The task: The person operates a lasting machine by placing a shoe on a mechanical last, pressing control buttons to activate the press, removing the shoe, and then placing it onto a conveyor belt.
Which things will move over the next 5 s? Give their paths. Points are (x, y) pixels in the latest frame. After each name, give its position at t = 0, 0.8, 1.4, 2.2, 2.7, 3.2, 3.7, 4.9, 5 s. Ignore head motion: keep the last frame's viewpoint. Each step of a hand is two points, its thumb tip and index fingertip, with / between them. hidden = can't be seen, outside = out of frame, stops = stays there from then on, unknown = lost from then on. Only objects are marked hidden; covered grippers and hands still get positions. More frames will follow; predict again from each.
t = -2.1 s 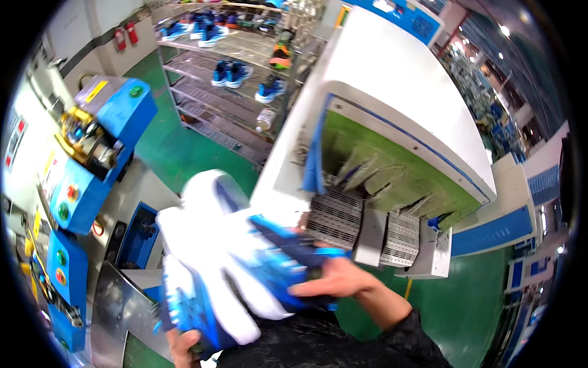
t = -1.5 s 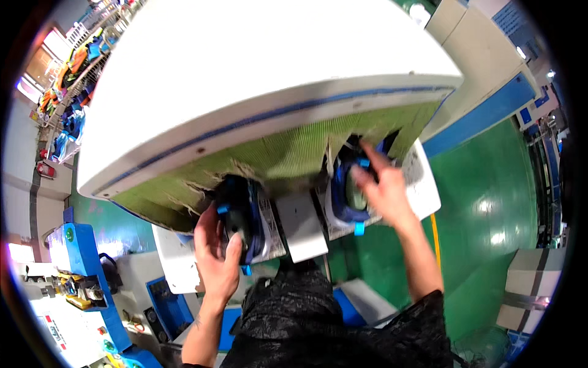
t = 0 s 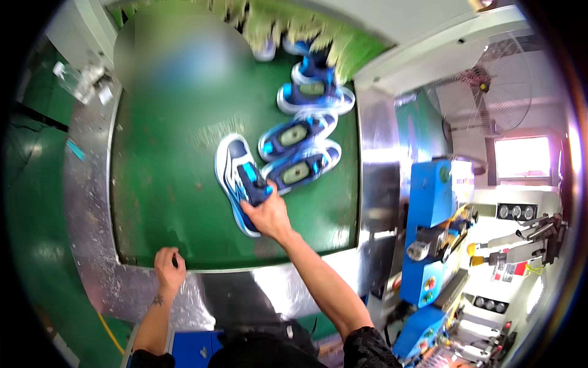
blue and white sneaker: (243, 182) (393, 345) (448, 302) (451, 219) (467, 219) (470, 226) stops
blue and white sneaker: hidden (486, 270) (461, 225) (394, 200) (396, 263) (390, 317) (223, 331) (194, 287) (194, 287)
blue and white sneaker: hidden hidden hidden hidden hidden hidden hidden (153, 152) (179, 230)
left hand: (176, 252)/(176, 250) (377, 349)/(373, 319) (451, 218)/(456, 203) (336, 213)/(328, 202) (353, 280)/(344, 263) (364, 320)/(357, 302) (212, 336)/(187, 326) (156, 212)/(146, 197) (154, 209)/(142, 195)
right hand: (244, 201)/(267, 179) (379, 363)/(388, 332) (429, 332)/(429, 312) (454, 212)/(456, 221) (459, 224)/(463, 224) (419, 318)/(430, 306) unknown

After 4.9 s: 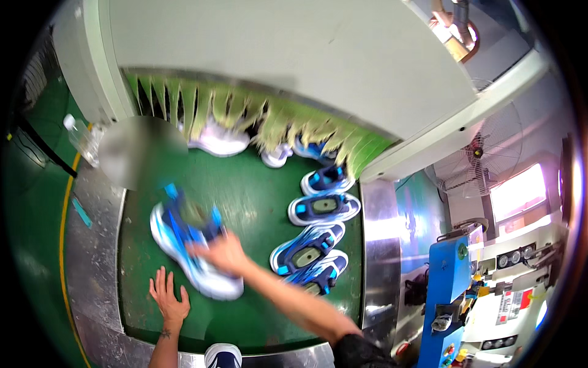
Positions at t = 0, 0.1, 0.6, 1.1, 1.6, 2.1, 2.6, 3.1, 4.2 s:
blue and white sneaker: (195, 248) (227, 325) outside outside outside outside outside outside hidden
left hand: (180, 288)/(170, 273) (178, 285)/(167, 271) outside/(314, 353) outside outside outside outside outside outside
right hand: (192, 252)/(209, 235) (231, 332)/(240, 297) outside outside outside outside outside outside outside

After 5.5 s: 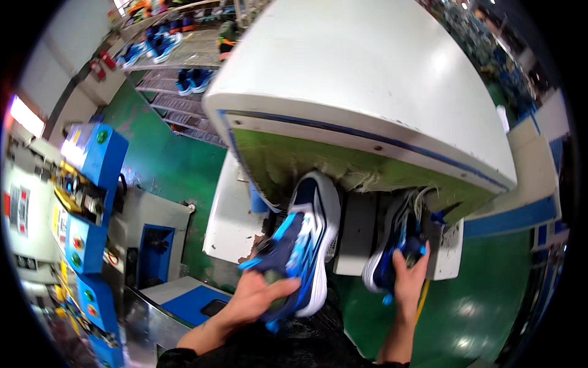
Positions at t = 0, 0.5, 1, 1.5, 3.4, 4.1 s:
blue and white sneaker: hidden hidden hidden hidden (75, 302) outside
blue and white sneaker: (296, 248) (309, 217) hidden hidden hidden hidden
blue and white sneaker: (397, 244) (388, 227) hidden hidden hidden hidden
blue and white sneaker: outside outside outside outside (76, 303) (81, 297)
left hand: (297, 280)/(286, 240) (294, 301)/(290, 279) (216, 335)/(209, 325) outside (72, 310)/(72, 309) outside
right hand: (395, 255)/(416, 237) (327, 208)/(337, 189) (273, 203)/(272, 188) outside (82, 302)/(84, 294) (78, 303)/(73, 289)

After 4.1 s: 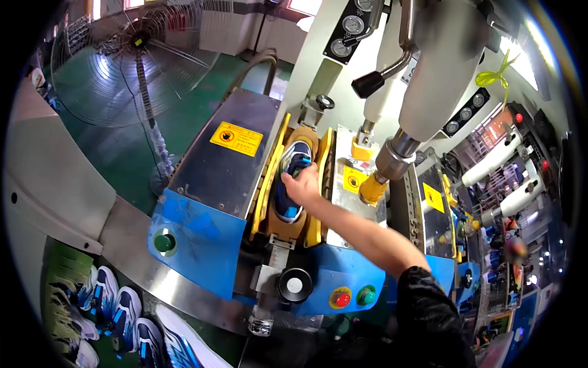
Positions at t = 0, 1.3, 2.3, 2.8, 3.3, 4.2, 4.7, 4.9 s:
blue and white sneaker: (191, 342) outside outside stops
blue and white sneaker: hidden hidden hidden hidden hidden (451, 256) (459, 270) (453, 327)
blue and white sneaker: (293, 181) (340, 203) (340, 203) (340, 203) (340, 203) hidden hidden hidden
white and lilac sneaker: (87, 360) (87, 360) (87, 360) outside outside (456, 321) (443, 324) (452, 289)

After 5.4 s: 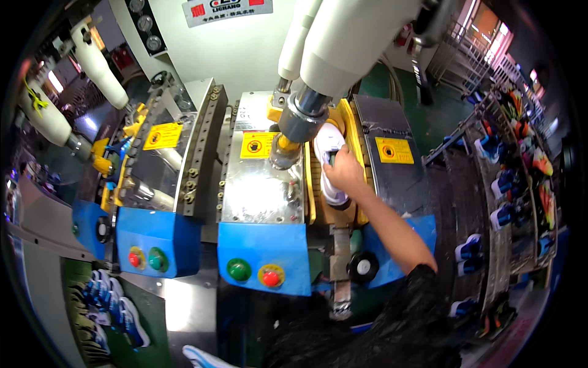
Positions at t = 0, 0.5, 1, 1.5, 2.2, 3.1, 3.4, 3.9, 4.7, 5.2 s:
blue and white sneaker: (204, 359) (218, 330) (202, 363) (184, 366) outside hidden hidden hidden hidden hidden
white and lilac sneaker: (332, 166) (348, 162) stops
blue and white sneaker: (132, 323) (132, 323) (132, 323) (132, 323) (132, 323) (132, 323) (132, 323) (132, 323) outside outside
left hand: (219, 363)/(212, 351) (205, 346)/(210, 340) outside/(193, 367) outside outside unknown
right hand: (328, 164)/(346, 149) (288, 220)/(298, 187) (207, 329)/(199, 321) (216, 365)/(206, 344) outside unknown

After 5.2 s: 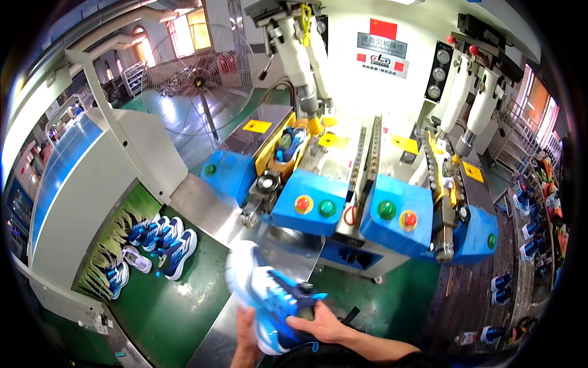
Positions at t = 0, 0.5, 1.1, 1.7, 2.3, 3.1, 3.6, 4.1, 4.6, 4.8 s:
blue and white sneaker: (290, 144) (290, 144) (230, 170) (234, 265) (245, 261) (188, 360) (151, 347) (151, 347) hidden hidden
blue and white sneaker: (273, 302) (309, 218) (284, 161) (296, 151) (282, 141) stops
blue and white sneaker: (117, 279) (117, 279) (117, 279) (117, 279) (117, 279) (117, 279) (117, 279) (151, 317) (155, 302) (195, 293)
left hand: (247, 308)/(254, 291) (280, 154)/(264, 143) (203, 190)/(210, 182) (219, 279)/(219, 282) (238, 280)/(232, 274) outside (165, 337)/(155, 336) (165, 340)/(156, 338) (152, 301)/(172, 293) (191, 297)/(208, 285)
right hand: (286, 321)/(287, 296) (324, 251)/(326, 250) (291, 156)/(293, 161) (290, 146)/(307, 136) (316, 230)/(317, 205) (236, 305)/(233, 298) (129, 280)/(121, 267) (153, 314)/(159, 308) (178, 317)/(165, 286) (215, 330)/(219, 297)

